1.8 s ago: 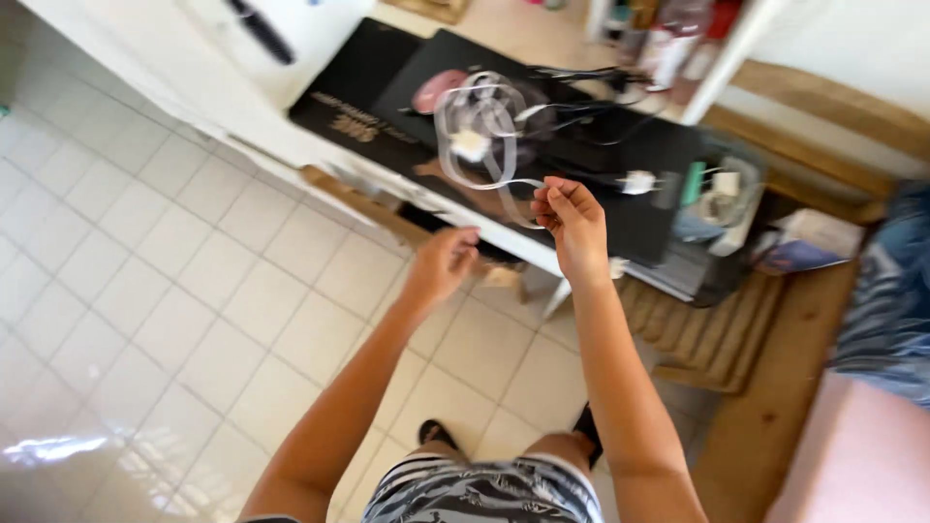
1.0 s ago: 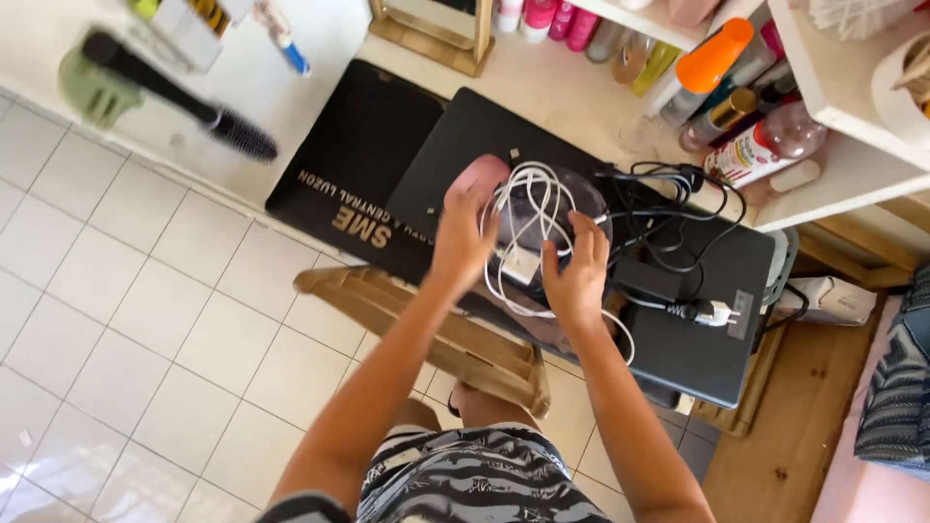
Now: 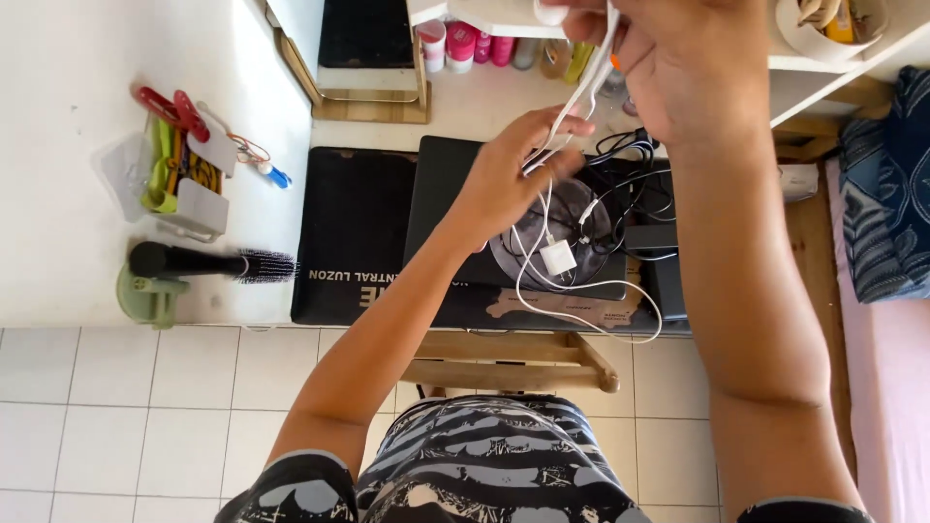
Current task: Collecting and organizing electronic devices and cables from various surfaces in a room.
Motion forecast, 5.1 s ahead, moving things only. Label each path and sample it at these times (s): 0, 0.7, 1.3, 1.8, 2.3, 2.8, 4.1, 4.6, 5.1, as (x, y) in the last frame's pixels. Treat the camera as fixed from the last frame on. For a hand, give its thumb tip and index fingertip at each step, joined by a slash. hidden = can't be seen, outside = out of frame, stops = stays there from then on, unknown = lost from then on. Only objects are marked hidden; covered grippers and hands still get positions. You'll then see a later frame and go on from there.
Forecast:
white USB cable: (584, 80) (481, 101) (428, 125) (623, 66) (444, 179) (471, 160) (472, 171) (455, 189) (423, 146)
left hand: (582, 160)/(588, 124) (455, 83)/(493, 116) outside/(474, 45) outside (444, 93)/(461, 115) (452, 127)/(471, 121) (464, 165)/(482, 184) (438, 174)/(458, 216) (362, 95)/(409, 76)
right hand: outside (506, 100)/(496, 92) (463, 211)/(441, 195) unknown

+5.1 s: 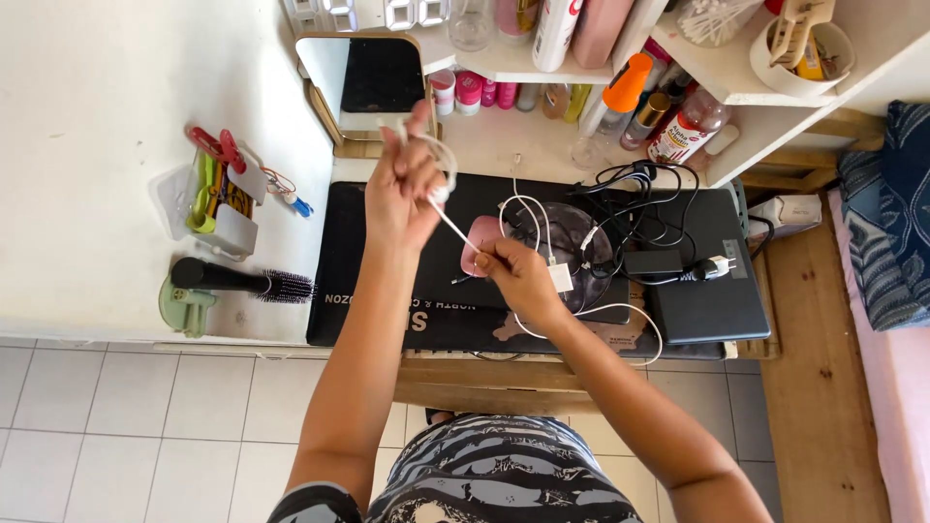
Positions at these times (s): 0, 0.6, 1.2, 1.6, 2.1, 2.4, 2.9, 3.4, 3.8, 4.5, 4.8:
white USB cable: (436, 177) (499, 240) (495, 254) (488, 243) (508, 276) (547, 265) (665, 353) (853, 471) (842, 431) (724, 248) (703, 210)
left hand: (383, 133)/(424, 116) (455, 204)/(474, 248) (481, 231)/(496, 251) (443, 217)/(461, 245) (494, 243)/(511, 270) (532, 243)/(538, 261) (653, 353)/(663, 304) (820, 456)/(813, 445) (828, 416)/(825, 395) (766, 279)/(716, 260) (795, 295)/(757, 271)
right hand: (485, 251)/(482, 245) (512, 246)/(512, 222) (506, 260)/(501, 227) (581, 219)/(578, 201) (519, 275)/(508, 267) (553, 270)/(558, 245) (696, 334)/(689, 317) (861, 481)/(881, 464) (861, 428)/(860, 421) (734, 248)/(729, 240) (715, 225)/(736, 194)

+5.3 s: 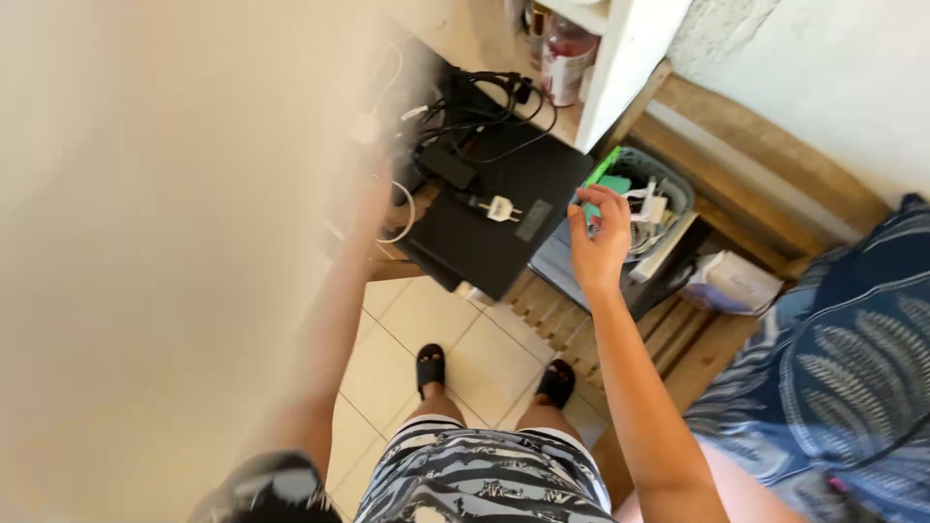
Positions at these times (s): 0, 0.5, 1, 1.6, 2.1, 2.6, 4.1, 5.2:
white charger with cable: (369, 138) (363, 132) (194, 365) (180, 375) (209, 421) (220, 383) (243, 408) (239, 453)
left hand: (389, 161)/(382, 151) (377, 124)/(360, 98) (247, 297)/(256, 309) (163, 324)/(123, 257) (190, 342)/(269, 311) (227, 297)/(269, 251) (248, 335)/(296, 269) (215, 390)/(322, 366)
right hand: (575, 209)/(583, 197) (492, 289)/(496, 280) (280, 268)/(243, 232) (274, 373)/(276, 361) (247, 272)/(252, 261) (289, 390)/(285, 382) (315, 436)/(310, 408) (326, 392)/(313, 375)

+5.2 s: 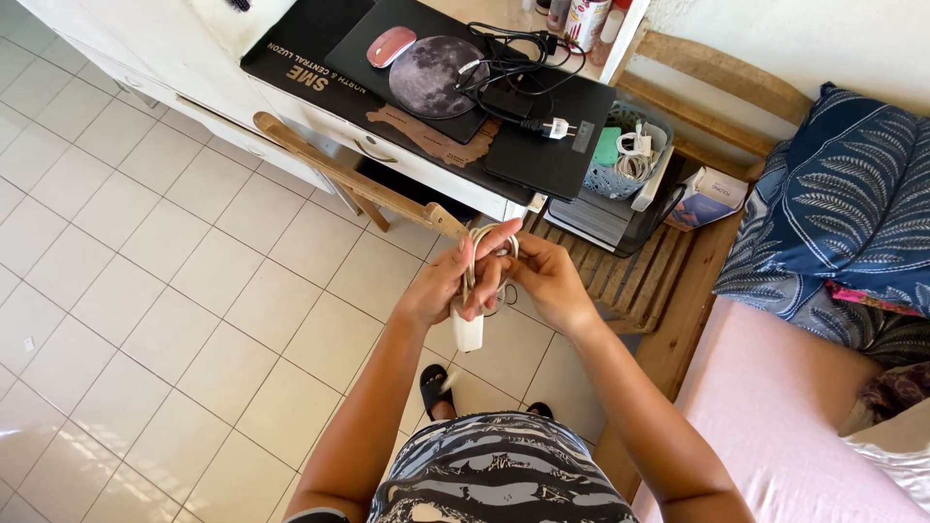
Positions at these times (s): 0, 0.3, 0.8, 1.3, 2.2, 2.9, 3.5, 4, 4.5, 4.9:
white charger with cable: (474, 298) (470, 288) (494, 279) (479, 252) (500, 247) (483, 250) (522, 309) (561, 333) (626, 340) (672, 316)
left hand: (455, 236)/(516, 224) (442, 225)/(503, 223) (476, 228)/(508, 211) (492, 241)/(482, 267) (470, 211)/(482, 242) (444, 205)/(470, 221) (487, 224)/(563, 286) (541, 250)/(591, 339) (645, 342)/(644, 343) (689, 300)/(684, 289)
right hand: (501, 266)/(487, 255) (512, 256)/(516, 219) (503, 252)/(517, 229) (532, 239)/(529, 252) (516, 255)/(518, 215) (511, 257)/(503, 253) (547, 255)/(540, 219) (603, 322)/(556, 283) (639, 349)/(632, 324) (705, 322)/(701, 303)

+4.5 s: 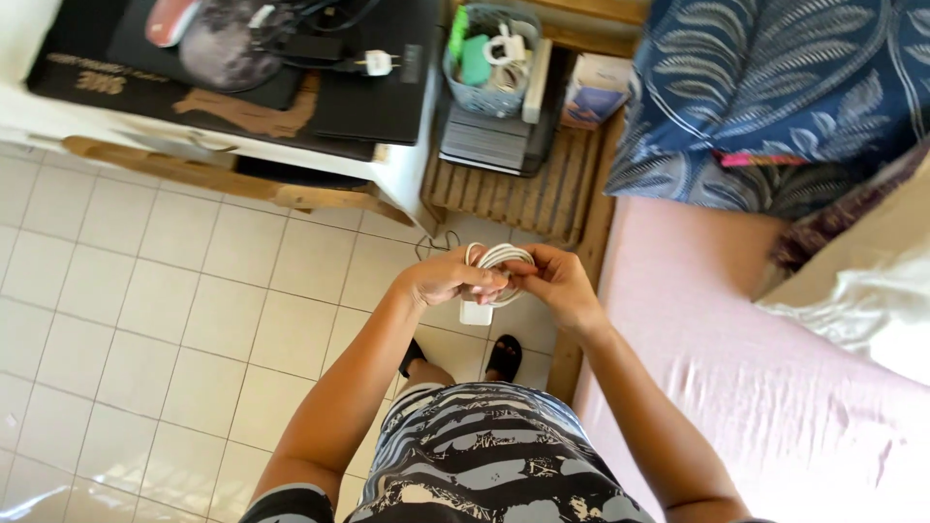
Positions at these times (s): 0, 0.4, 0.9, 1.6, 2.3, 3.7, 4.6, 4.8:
white charger with cable: (491, 282) (538, 242) (542, 170) (497, 112) (482, 82) stops
thin black USB cable: (436, 244) (436, 244) (436, 244) hidden hidden (440, 293) (351, 296) (345, 322)
left hand: (501, 281)/(506, 281) (547, 222)/(546, 209) (532, 144)/(536, 161) (478, 90)/(483, 98) (478, 131)/(452, 113) (439, 298)/(437, 300) (242, 289)/(237, 282) (267, 294)/(264, 279)
right hand: (512, 285)/(503, 260) (575, 238)/(573, 218) (571, 143)/(560, 140) (520, 78)/(519, 74) (517, 196)/(519, 191) (445, 298)/(442, 288) (416, 328)/(413, 318) (366, 370)/(361, 359)

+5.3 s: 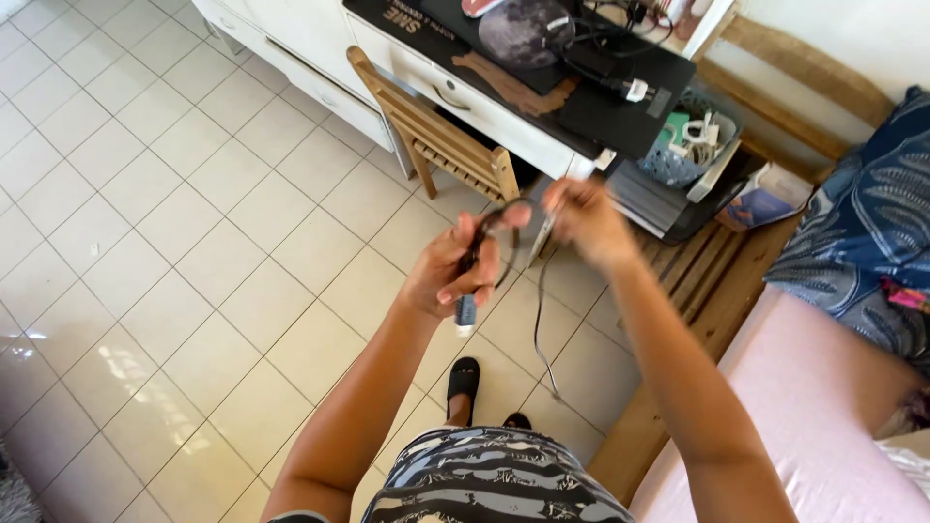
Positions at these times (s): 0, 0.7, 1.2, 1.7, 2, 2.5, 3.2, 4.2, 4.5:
thin black USB cable: (501, 254) (480, 241) (440, 205) (484, 269) (454, 237) (500, 243) (507, 248) (460, 219) (517, 253)
left hand: (469, 218)/(512, 224) (473, 204)/(522, 205) (402, 152)/(411, 126) (478, 227)/(538, 237) (419, 186)/(465, 162) (471, 210)/(476, 247) (483, 228)/(488, 265) (464, 203)/(445, 168) (507, 233)/(527, 212)
right hand: (546, 196)/(546, 203) (518, 198)/(522, 189) (497, 270)/(486, 258) (548, 206)/(551, 201) (543, 235)/(539, 227) (540, 226)/(525, 228) (516, 275)/(514, 261) (507, 277)/(499, 267) (536, 217)/(566, 194)

